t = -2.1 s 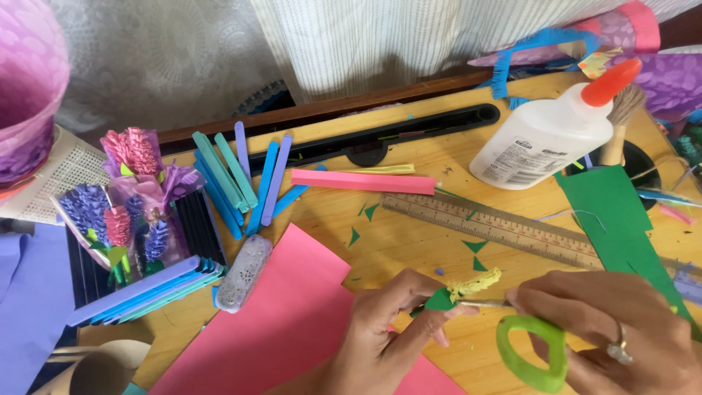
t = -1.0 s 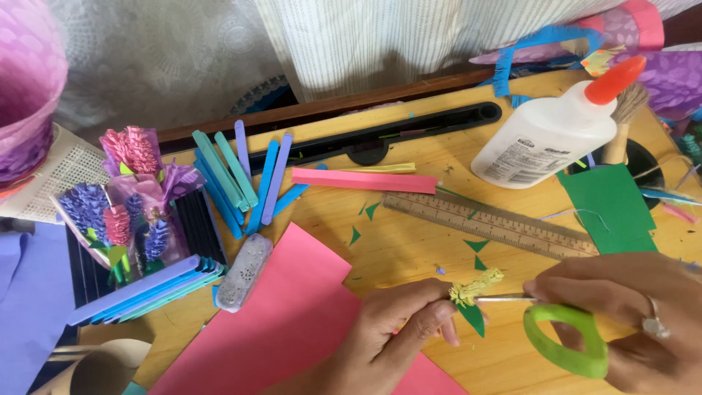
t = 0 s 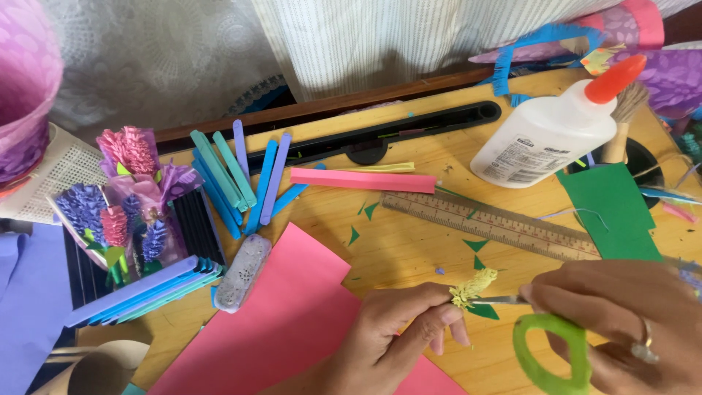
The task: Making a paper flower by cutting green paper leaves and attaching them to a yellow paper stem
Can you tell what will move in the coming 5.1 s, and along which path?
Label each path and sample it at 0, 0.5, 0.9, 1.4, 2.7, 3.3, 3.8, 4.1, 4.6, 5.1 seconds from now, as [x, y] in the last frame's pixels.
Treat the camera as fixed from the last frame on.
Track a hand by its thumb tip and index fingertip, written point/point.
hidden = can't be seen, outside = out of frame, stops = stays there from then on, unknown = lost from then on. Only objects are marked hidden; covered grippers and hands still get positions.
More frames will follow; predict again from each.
green-handled scissors: [552, 321] [556, 319] [556, 318] [555, 322] [556, 320] [552, 322] [546, 338] [555, 330] [553, 327] [557, 322]
left hand: [448, 308]/[456, 332] [446, 305]/[458, 335] [448, 306]/[463, 330] [447, 307]/[462, 327] [454, 315]/[464, 318] [453, 314]/[464, 319] [453, 314]/[455, 325] [450, 314]/[465, 313] [453, 317]/[467, 324] [453, 316]/[467, 314]
right hand: [551, 332]/[532, 295] [553, 333]/[540, 290] [555, 330]/[542, 289] [550, 331]/[539, 296] [551, 333]/[539, 291] [547, 335]/[533, 296] [544, 341]/[530, 311] [550, 345]/[540, 295] [558, 339]/[533, 300] [556, 336]/[538, 293]

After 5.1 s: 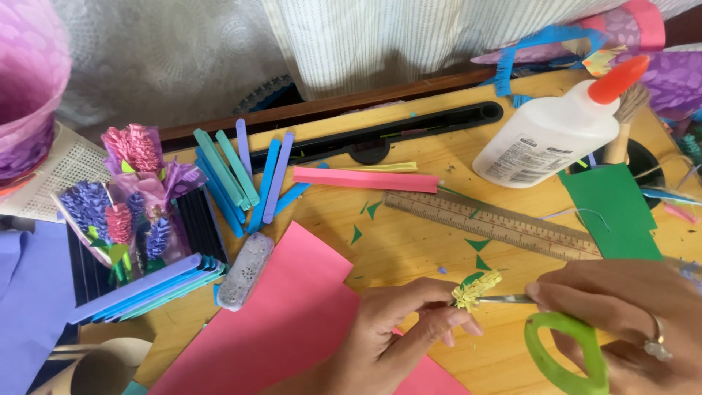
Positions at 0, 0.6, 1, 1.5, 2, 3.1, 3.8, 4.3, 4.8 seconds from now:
green-handled scissors: [558, 320] [555, 313] [547, 327] [559, 332] [549, 333] [559, 326] [554, 351] [571, 341] [568, 333]
left hand: [455, 314]/[470, 312] [462, 316]/[466, 315] [463, 318]/[466, 322] [459, 316]/[464, 320] [463, 323]/[470, 326] [456, 314]/[472, 314] [467, 312]/[475, 326] [466, 318]/[464, 320] [472, 325]/[461, 326]
right hand: [557, 334]/[540, 291] [542, 327]/[529, 294] [557, 356]/[530, 300] [541, 344]/[539, 297] [536, 339]/[533, 300] [571, 354]/[541, 304] [548, 347]/[536, 330] [589, 380]/[555, 316] [581, 376]/[546, 311]

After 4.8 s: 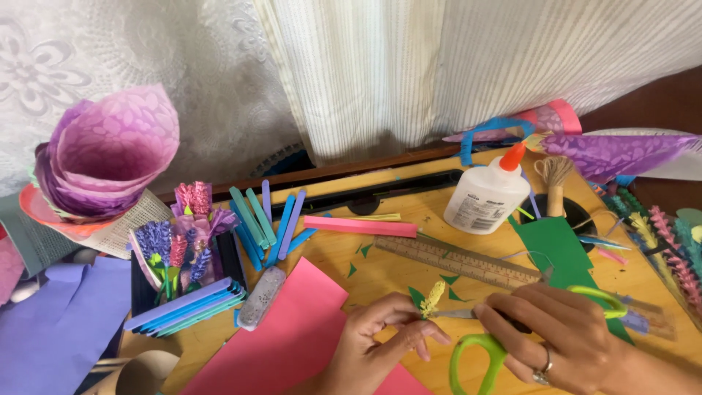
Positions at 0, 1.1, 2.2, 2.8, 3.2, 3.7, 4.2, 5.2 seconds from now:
green-handled scissors: [496, 329] [491, 316] [494, 337] [492, 324] [488, 328] [497, 326] [488, 322] [491, 343]
left hand: [430, 326]/[425, 331] [431, 319]/[428, 322] [427, 320]/[418, 327] [434, 324]/[432, 326] [434, 322]/[432, 325] [431, 323]/[420, 318] stops
right hand: [505, 360]/[481, 314] [497, 329]/[483, 302] [492, 347]/[481, 318] [487, 327]/[481, 304] [496, 352]/[479, 306] [493, 337]/[481, 306] [484, 332]/[478, 306] [480, 345]/[478, 323]

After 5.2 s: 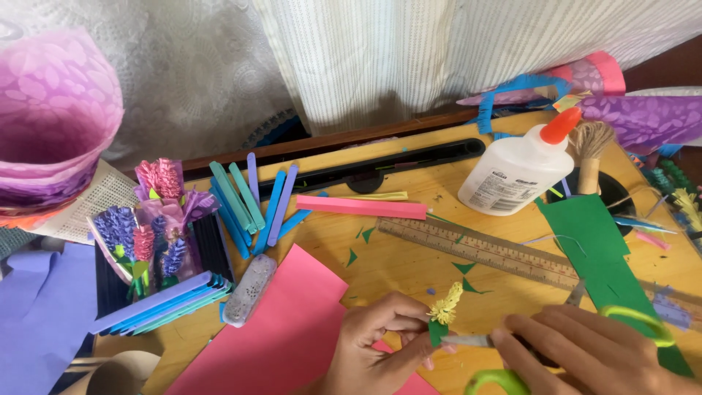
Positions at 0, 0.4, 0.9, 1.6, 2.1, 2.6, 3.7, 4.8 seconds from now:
green-handled scissors: [518, 355] [514, 327] [513, 333] [520, 362] [531, 315] [531, 316] [517, 336] [518, 318]
yellow paper flower with green leaf: [443, 311] [441, 314] [444, 315] [428, 289] [442, 295] [447, 295] [453, 305] [446, 300]
left hand: [446, 339]/[433, 328] [444, 333]/[426, 332] [437, 328]/[426, 333] [433, 317]/[424, 316] [433, 318]/[446, 316] [426, 318]/[443, 309] [438, 325]/[460, 331] [441, 323]/[448, 323]
right hand: [503, 356]/[502, 332] [520, 341]/[506, 307] [517, 354]/[499, 312] [518, 369]/[505, 327] [538, 324]/[522, 291] [538, 320]/[522, 292] [518, 346]/[503, 311] [520, 328]/[518, 300]

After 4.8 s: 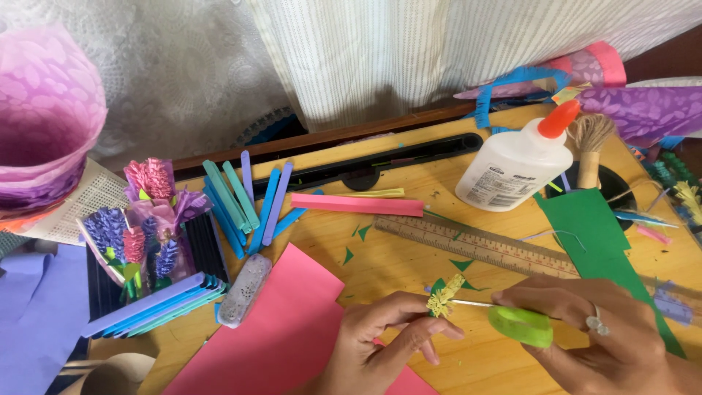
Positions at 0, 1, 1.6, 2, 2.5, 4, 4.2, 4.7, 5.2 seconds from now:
green-handled scissors: [517, 316] [516, 326] [521, 343] [521, 319] [516, 324] [520, 323] [515, 335] [524, 339] [515, 314]
left hand: [437, 322]/[445, 322] [439, 327]/[447, 325] [436, 326]/[439, 324] [441, 329]/[433, 322] [444, 331]/[436, 327] [440, 335]/[433, 328] [443, 338]/[432, 332] [444, 324]/[443, 323] [448, 333]/[445, 323]
right hand: [518, 326]/[516, 298] [514, 333]/[508, 304] [514, 349]/[504, 314] [514, 330]/[510, 304] [513, 333]/[510, 304] [507, 328]/[509, 300] [512, 344]/[504, 312] [524, 351]/[510, 311] [521, 323]/[512, 294]

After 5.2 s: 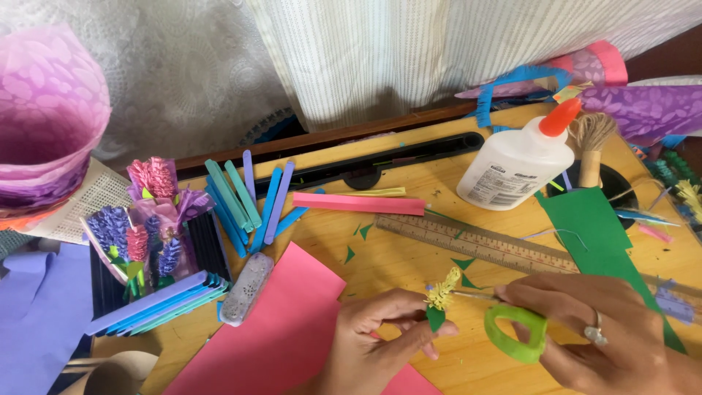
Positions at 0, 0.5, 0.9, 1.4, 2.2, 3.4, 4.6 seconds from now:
green-handled scissors: [516, 313] [517, 302] [517, 303] [517, 303] [517, 331] [522, 304] [514, 348]
yellow paper flower with green leaf: [440, 295] [447, 284] [447, 289] [445, 287] [455, 298] [442, 290] [441, 286]
left hand: [448, 332]/[446, 322] [429, 317]/[431, 318] [442, 319]/[446, 311] [437, 316]/[442, 312] [442, 323]/[450, 322] [443, 321]/[428, 309] [446, 321]/[435, 316]
right hand: [521, 322]/[513, 292] [528, 316]/[515, 294] [523, 314]/[515, 292] [518, 311]/[516, 285] [533, 362]/[503, 308] [523, 315]/[517, 288] [533, 378]/[504, 324]

